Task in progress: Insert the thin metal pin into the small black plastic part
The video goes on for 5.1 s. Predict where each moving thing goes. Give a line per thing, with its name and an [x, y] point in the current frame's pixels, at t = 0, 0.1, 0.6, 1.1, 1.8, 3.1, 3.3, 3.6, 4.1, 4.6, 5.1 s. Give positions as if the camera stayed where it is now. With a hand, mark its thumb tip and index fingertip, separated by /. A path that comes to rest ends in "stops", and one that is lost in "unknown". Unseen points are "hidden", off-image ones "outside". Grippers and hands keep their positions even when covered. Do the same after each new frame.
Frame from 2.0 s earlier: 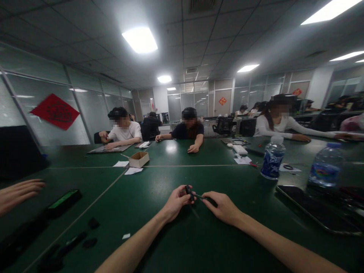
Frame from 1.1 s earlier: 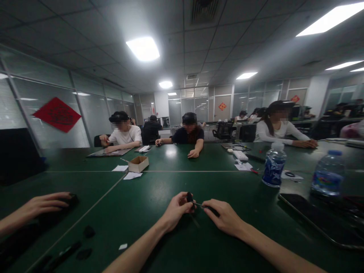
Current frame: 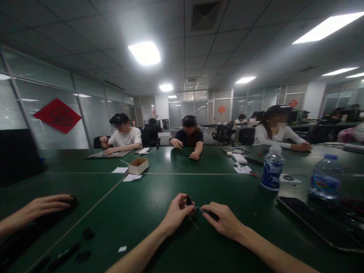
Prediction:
right hand: [205, 214]/[200, 211] [205, 214]/[200, 211] [205, 214]/[200, 210] [205, 214]/[201, 209] [206, 213]/[202, 209] [206, 215]/[203, 211] [207, 216]/[204, 213] [206, 215]/[206, 217] stops

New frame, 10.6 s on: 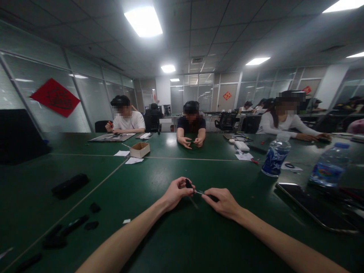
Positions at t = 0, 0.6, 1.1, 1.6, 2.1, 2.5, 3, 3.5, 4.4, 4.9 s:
small black plastic part: [189, 185] [190, 185] [190, 186] [191, 185] [190, 183] [188, 183] [187, 183] [196, 192] [190, 190] [190, 190]
thin metal pin tool with black handle: [207, 196] [207, 196] [208, 194] [207, 194] [206, 193] [206, 194] [206, 193] [209, 187] [207, 192] [207, 193]
left hand: [194, 191]/[191, 183] [189, 187]/[192, 184] [189, 186]/[193, 185] [191, 186]/[194, 184] [190, 184]/[192, 178] [192, 186]/[191, 181] [192, 185]/[191, 184] [202, 201]/[199, 193] [190, 195]/[194, 187] [192, 193]/[195, 187]
right hand: [204, 196]/[203, 198] [204, 197]/[204, 200] [204, 195]/[203, 198] [204, 194]/[202, 197] [204, 193]/[203, 197] [206, 194]/[203, 195] [205, 196]/[200, 193] [208, 188]/[204, 188] [205, 192]/[201, 194] [205, 192]/[201, 195]

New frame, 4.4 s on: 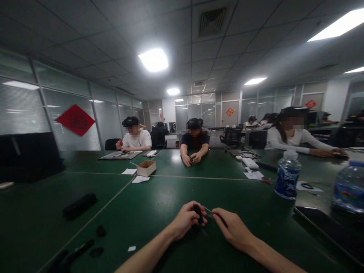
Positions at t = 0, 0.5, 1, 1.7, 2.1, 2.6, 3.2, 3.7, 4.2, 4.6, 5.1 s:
thin metal pin tool with black handle: [217, 216] [217, 217] [216, 218] [217, 228] [215, 229] [214, 230] [215, 234] [215, 235] [216, 233] stops
left hand: [199, 219]/[203, 209] [201, 217]/[204, 210] [201, 224]/[204, 215] [211, 228]/[208, 218] [212, 230]/[209, 218] stops
right hand: [215, 216]/[210, 218] [214, 216]/[210, 219] [213, 220]/[211, 221] [214, 233]/[210, 228] [213, 233]/[208, 229] [214, 231]/[209, 228] [214, 231]/[211, 232] [215, 232]/[211, 231] stops

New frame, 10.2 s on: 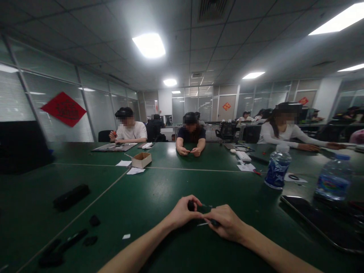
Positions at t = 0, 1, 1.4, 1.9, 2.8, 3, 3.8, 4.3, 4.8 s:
thin metal pin tool with black handle: [210, 222] [210, 220] [210, 219] [210, 219] [211, 219] [211, 218] [211, 213] stops
right hand: [209, 220]/[203, 220] [206, 221]/[202, 222] [205, 221]/[202, 222] [205, 220]/[203, 221] [206, 220]/[204, 221] [207, 220]/[204, 220] [206, 216]/[203, 213] stops

